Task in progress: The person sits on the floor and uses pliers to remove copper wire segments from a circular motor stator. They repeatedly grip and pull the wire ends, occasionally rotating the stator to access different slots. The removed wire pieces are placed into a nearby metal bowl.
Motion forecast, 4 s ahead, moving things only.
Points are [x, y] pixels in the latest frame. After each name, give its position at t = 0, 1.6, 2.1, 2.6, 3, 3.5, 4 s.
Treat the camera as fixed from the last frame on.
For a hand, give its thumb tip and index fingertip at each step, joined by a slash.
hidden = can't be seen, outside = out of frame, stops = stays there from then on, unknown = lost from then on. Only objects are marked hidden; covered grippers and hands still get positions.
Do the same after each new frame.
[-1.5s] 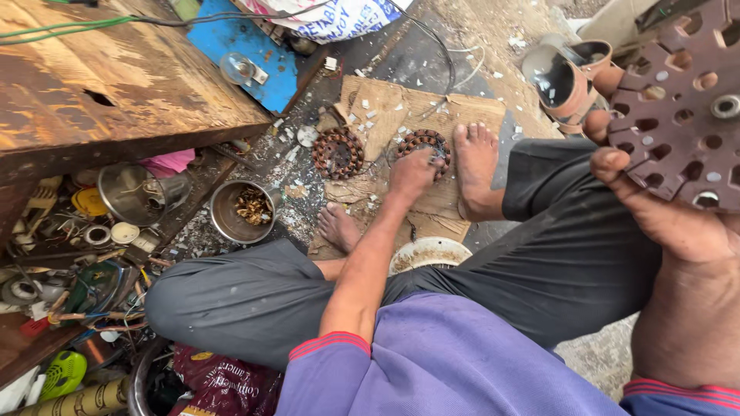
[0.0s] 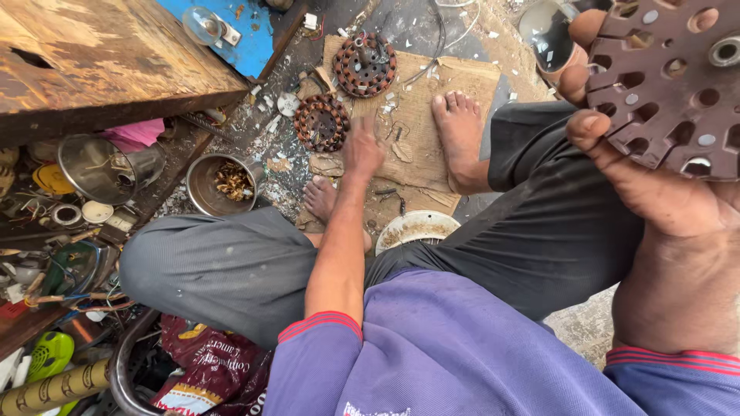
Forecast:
bare brown slotted stator disc: [688, 75] hidden hidden hidden [344, 115] [336, 130] [336, 126]
maroon printed plastic bag: [214, 367] [188, 381] [243, 335] [234, 327] [256, 310] [245, 308] [240, 327]
left hand: [376, 140]/[372, 113] [238, 338]/[234, 334] [232, 371]/[223, 367] [243, 375]/[237, 376] [245, 384]/[236, 387] [251, 386]/[239, 391] [293, 295]/[270, 280]

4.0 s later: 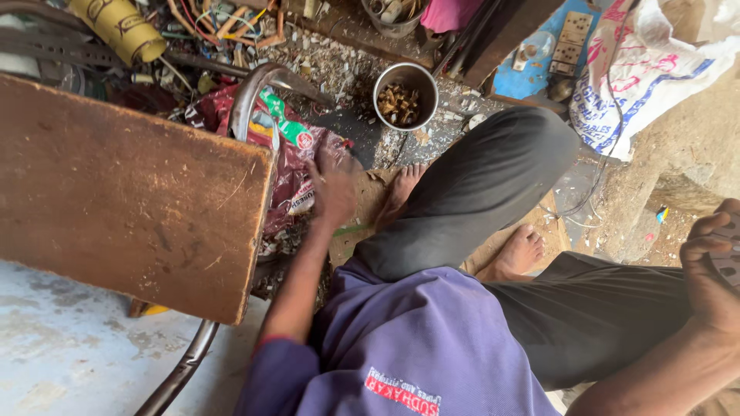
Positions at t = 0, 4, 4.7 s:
bare brown slotted stator disc: [728, 254] [735, 291] outside
maroon printed plastic bag: [289, 150] [354, 179] [354, 179]

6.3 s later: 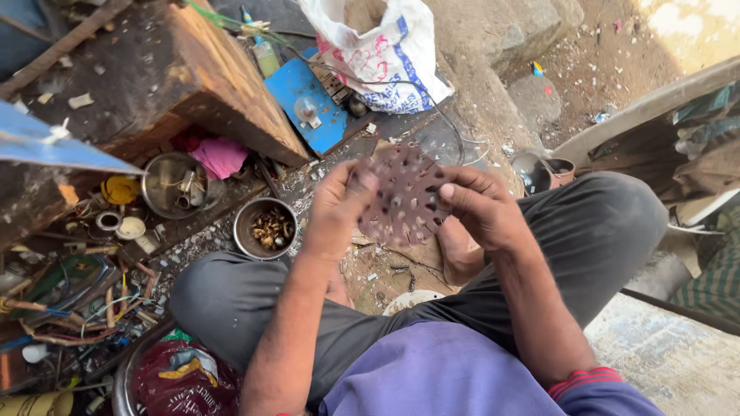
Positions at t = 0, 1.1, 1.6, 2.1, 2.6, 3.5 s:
bare brown slotted stator disc: [401, 194] [385, 195] [378, 191] [384, 193] [417, 185] [438, 173]
left hand: [368, 176]/[359, 156] [375, 181]/[370, 172] [360, 173]/[362, 162] [357, 172]/[361, 164] [351, 159]/[354, 142] [391, 180]/[393, 165]
right hand: [443, 191]/[432, 175] [424, 193]/[424, 167] [420, 183]/[415, 180] [430, 175]/[418, 180] [466, 181]/[448, 177] [477, 179]/[464, 170]

